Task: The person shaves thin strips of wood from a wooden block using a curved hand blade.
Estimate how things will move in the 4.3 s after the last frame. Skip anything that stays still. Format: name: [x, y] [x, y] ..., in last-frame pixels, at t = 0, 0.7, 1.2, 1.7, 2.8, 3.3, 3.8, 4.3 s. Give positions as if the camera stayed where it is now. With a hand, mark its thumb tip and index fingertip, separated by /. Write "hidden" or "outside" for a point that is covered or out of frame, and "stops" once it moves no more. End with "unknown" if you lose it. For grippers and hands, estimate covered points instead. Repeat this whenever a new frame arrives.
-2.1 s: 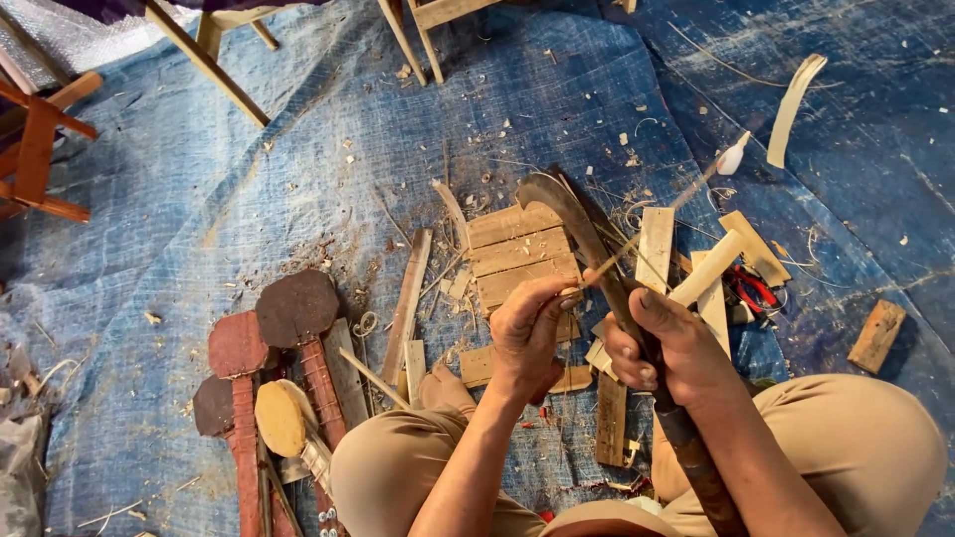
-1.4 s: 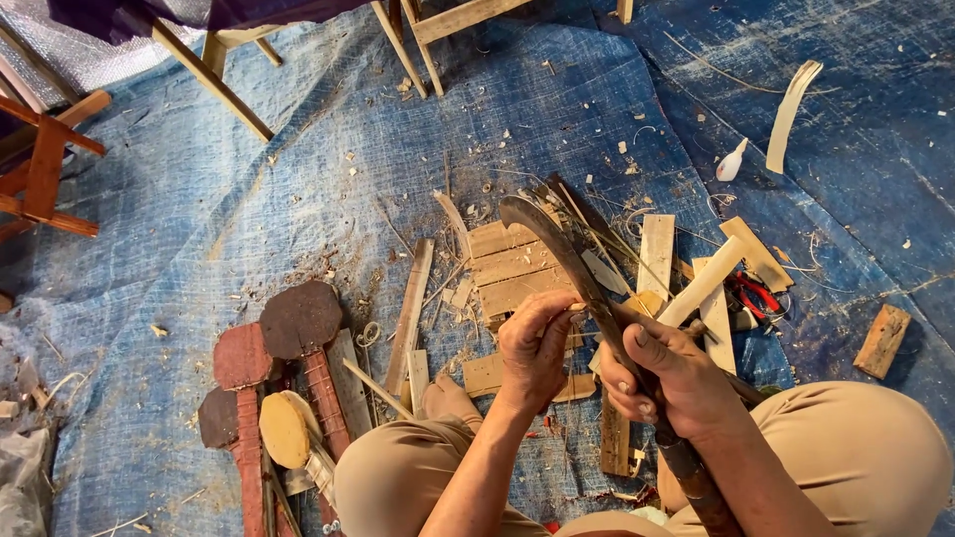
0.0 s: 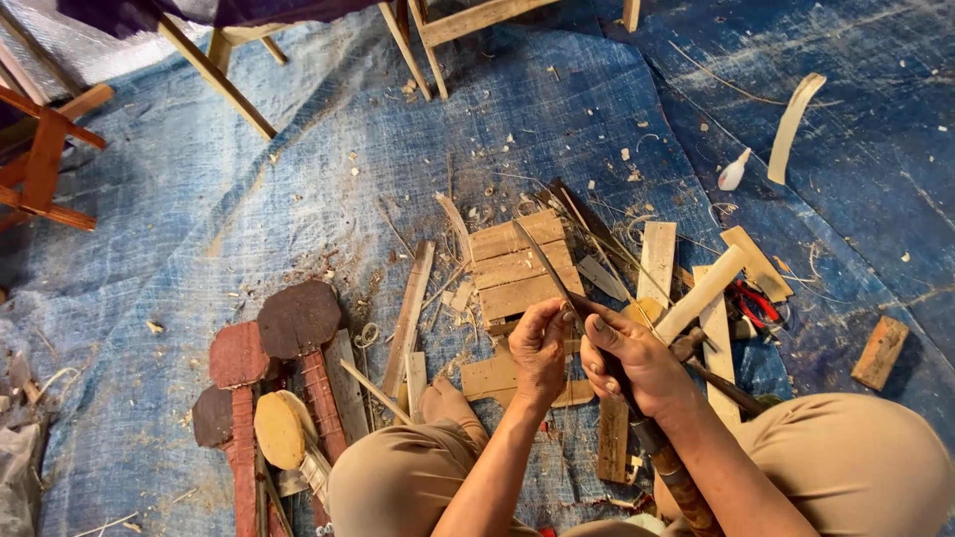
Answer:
curved billhook blade with wooden handle: [619, 373] [614, 377] [602, 375] [588, 395] [581, 394] [590, 380] stops
short thin wood strip: [573, 313] [566, 310] [548, 315] [565, 323] [527, 311] [488, 273] [500, 289] [433, 280]
left hand: [569, 312]/[570, 307] [560, 311]/[562, 305] [538, 306]/[536, 292] [525, 292]/[525, 279] [480, 276]/[475, 263] [412, 276]/[407, 265] [430, 283]/[434, 282] [356, 280]/[363, 282]
right hand: [599, 317]/[570, 304] [590, 309]/[559, 302] [579, 306]/[556, 302] [546, 332]/[543, 329] [562, 354]/[540, 364] [565, 337]/[547, 351] [560, 331]/[552, 350] [566, 327]/[561, 350]

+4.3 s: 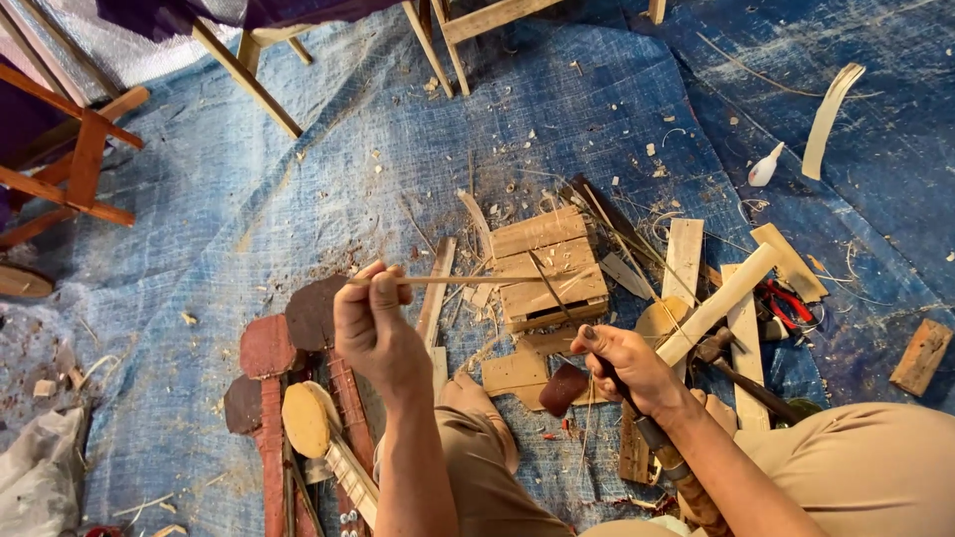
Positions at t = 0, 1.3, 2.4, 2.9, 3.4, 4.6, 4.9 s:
curved billhook blade with wooden handle: [616, 380] [654, 386] [644, 387] [645, 386] [644, 382] [636, 372] [636, 374]
short thin wood strip: [455, 279] [612, 321] [603, 322] [597, 319] [596, 314] stops
left hand: [379, 278]/[386, 280] [598, 316]/[587, 317] [598, 317]/[586, 323] [595, 313]/[584, 321] [594, 309]/[586, 315] [587, 298]/[584, 303] [585, 300]/[583, 305]
right hand: [587, 326]/[581, 350] [651, 341]/[607, 306] [639, 341]/[601, 309] [628, 334]/[598, 307] [622, 324]/[598, 304] [612, 310]/[591, 299] [612, 315]/[591, 303]

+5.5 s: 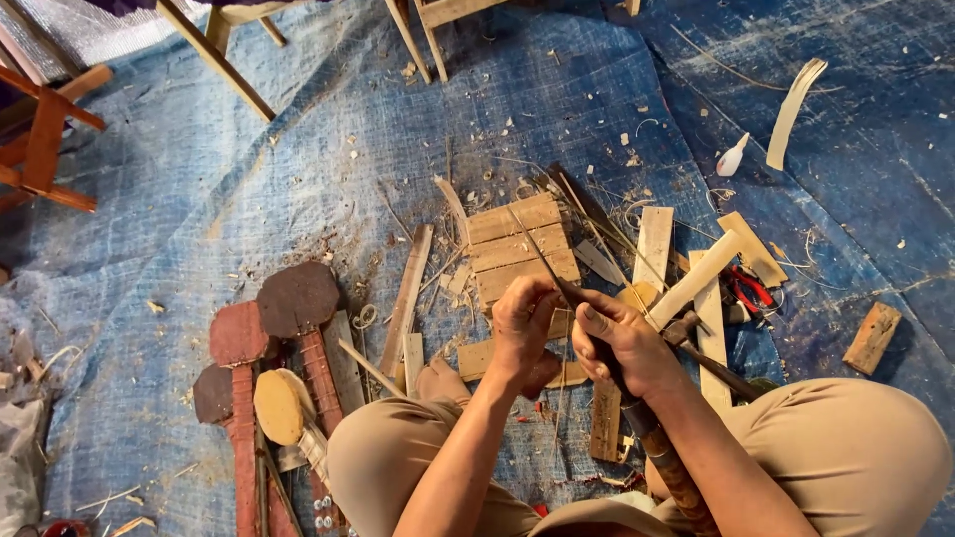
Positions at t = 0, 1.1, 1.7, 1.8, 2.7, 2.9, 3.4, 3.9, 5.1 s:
curved billhook blade with wooden handle: [612, 362] [609, 357] [606, 357] [605, 358] [603, 359] [597, 361] [595, 375] [602, 372] [638, 271]
short thin wood strip: [570, 309] [553, 298] [545, 305] [546, 302] [546, 296] [543, 303] [538, 308] [567, 273] [516, 252]
left hand: [565, 291]/[561, 292] [555, 290]/[557, 284] [544, 281]/[537, 271] [550, 282]/[542, 273] [540, 276]/[539, 269] [538, 276]/[537, 270] [533, 280]/[531, 277] [530, 282]/[529, 280] [523, 260]/[514, 258]
right hand: [586, 302]/[563, 293] [577, 299]/[565, 277] [572, 299]/[563, 277] [576, 298]/[565, 276] [572, 296]/[559, 278] [567, 298]/[551, 281] [548, 313]/[546, 289] [554, 319]/[554, 295] [598, 214]/[586, 221]

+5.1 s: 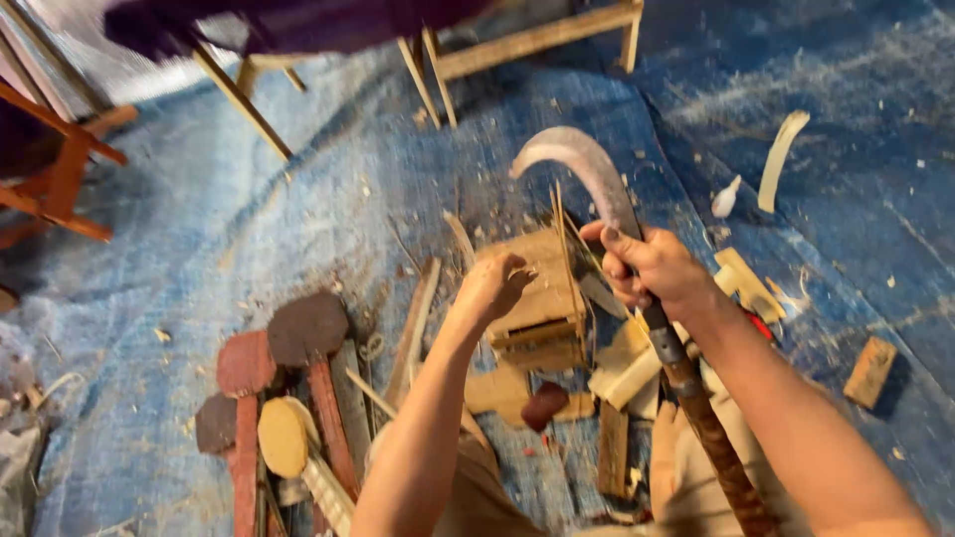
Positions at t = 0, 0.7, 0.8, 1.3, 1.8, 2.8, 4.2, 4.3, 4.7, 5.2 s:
curved billhook blade with wooden handle: [645, 291] [690, 291] [685, 294] [760, 264] [768, 162] [626, 255] [597, 294] [590, 293] [595, 295] [577, 316]
short thin wood strip: [525, 272] [450, 293] [439, 297] [382, 313] [345, 300] hidden hidden hidden hidden hidden
long bamboo stick: [567, 257] [569, 250] [568, 241] [557, 103] [562, 126] [637, 103] [627, 93] [622, 98] [614, 89] [606, 84]
left hand: [532, 279]/[523, 276] [588, 322]/[575, 333] [591, 320]/[582, 327] [498, 224]/[499, 227] [460, 243]/[459, 247] [489, 236]/[492, 240] [493, 237]/[486, 247] [491, 237]/[485, 246] [493, 240]/[486, 250] [503, 246]/[501, 241]
right hand: [606, 236]/[594, 242] [664, 219]/[637, 243] [658, 224]/[635, 246] [760, 202]/[701, 211] [780, 51]/[714, 81] [584, 199]/[571, 216] [554, 230]/[558, 252] [537, 241]/[544, 264] [544, 235]/[546, 253] [523, 260]/[536, 283]

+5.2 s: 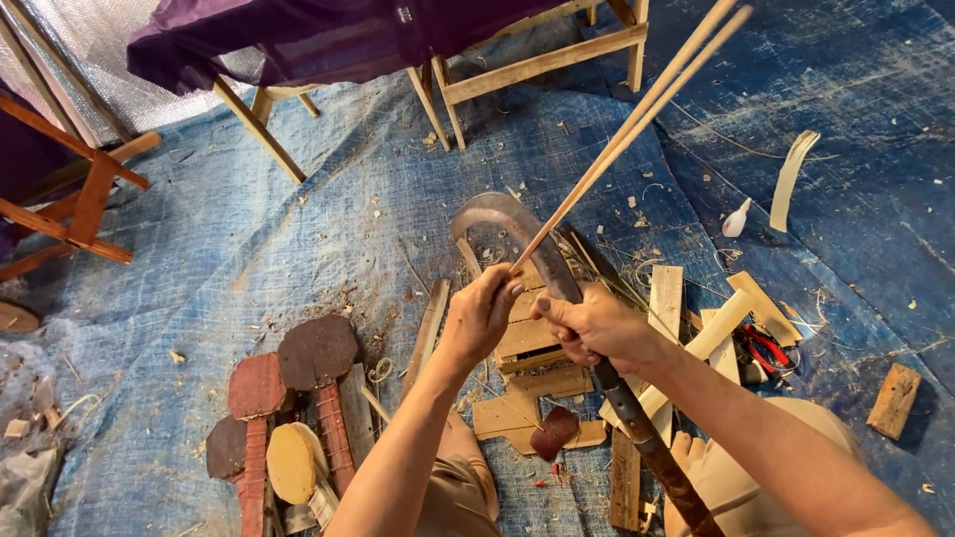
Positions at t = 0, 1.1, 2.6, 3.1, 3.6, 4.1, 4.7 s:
curved billhook blade with wooden handle: [594, 351] [584, 359] [587, 347] [648, 302] [593, 345] [575, 364] [585, 359]
long bamboo stick: [627, 134] [609, 151] [595, 148] [612, 153] [623, 155] [612, 149] [593, 152]
left hand: [520, 280]/[518, 275] [505, 281]/[511, 293] [514, 284]/[522, 295] [502, 286]/[504, 308] [513, 287]/[509, 313] [512, 280]/[513, 300] [520, 283]/[527, 302]
right hand: [540, 294]/[553, 317] [532, 306]/[544, 330] [532, 298]/[554, 324] [597, 247]/[598, 271] [539, 292]/[550, 313] [526, 317]/[532, 339] [533, 306]/[543, 317]

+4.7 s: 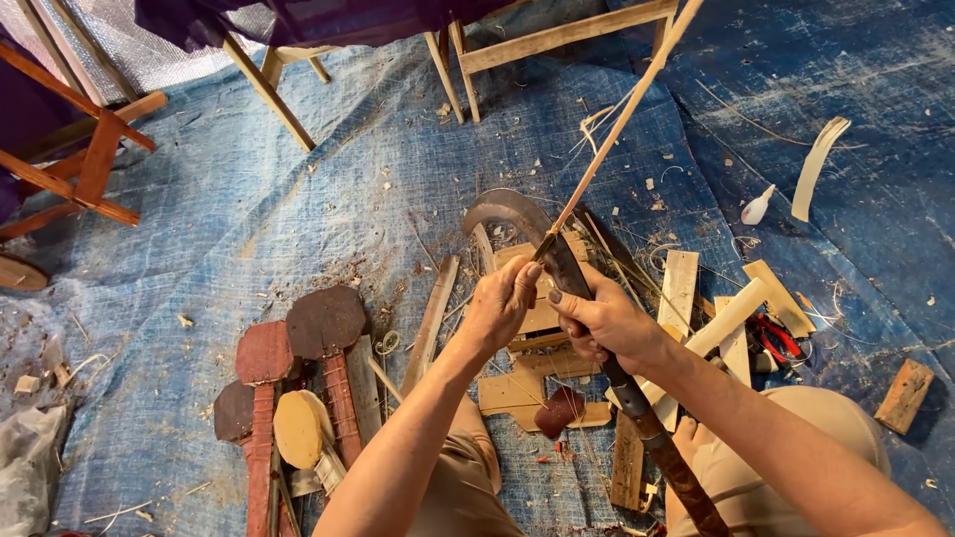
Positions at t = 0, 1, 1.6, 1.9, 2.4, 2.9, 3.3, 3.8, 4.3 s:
curved billhook blade with wooden handle: [600, 343] [586, 357] [579, 368] [661, 303] [779, 255] [662, 306] [622, 343] [614, 353] [682, 324]
long bamboo stick: [619, 127] [541, 129] [578, 137] [451, 165] [434, 189] [455, 230] [485, 250] [561, 215] [702, 211]
thin bamboo offcut: hidden [583, 118] [648, 143] [722, 147] [735, 174] [743, 255] stops
left hand: [535, 263]/[542, 282] [539, 247]/[534, 217] [538, 249]/[549, 256] [453, 239]/[471, 237] [446, 234]/[457, 222] [470, 240]/[470, 231] [480, 244]/[471, 238] [508, 276]/[515, 270] [531, 319]/[536, 330]
right hand: [548, 287]/[558, 299] [543, 321]/[538, 318] [534, 340]/[535, 340] [621, 258]/[623, 257] [759, 183]/[759, 187] [711, 237]/[703, 240] [594, 278]/[581, 282] [584, 299]/[560, 284] [660, 258]/[644, 227]

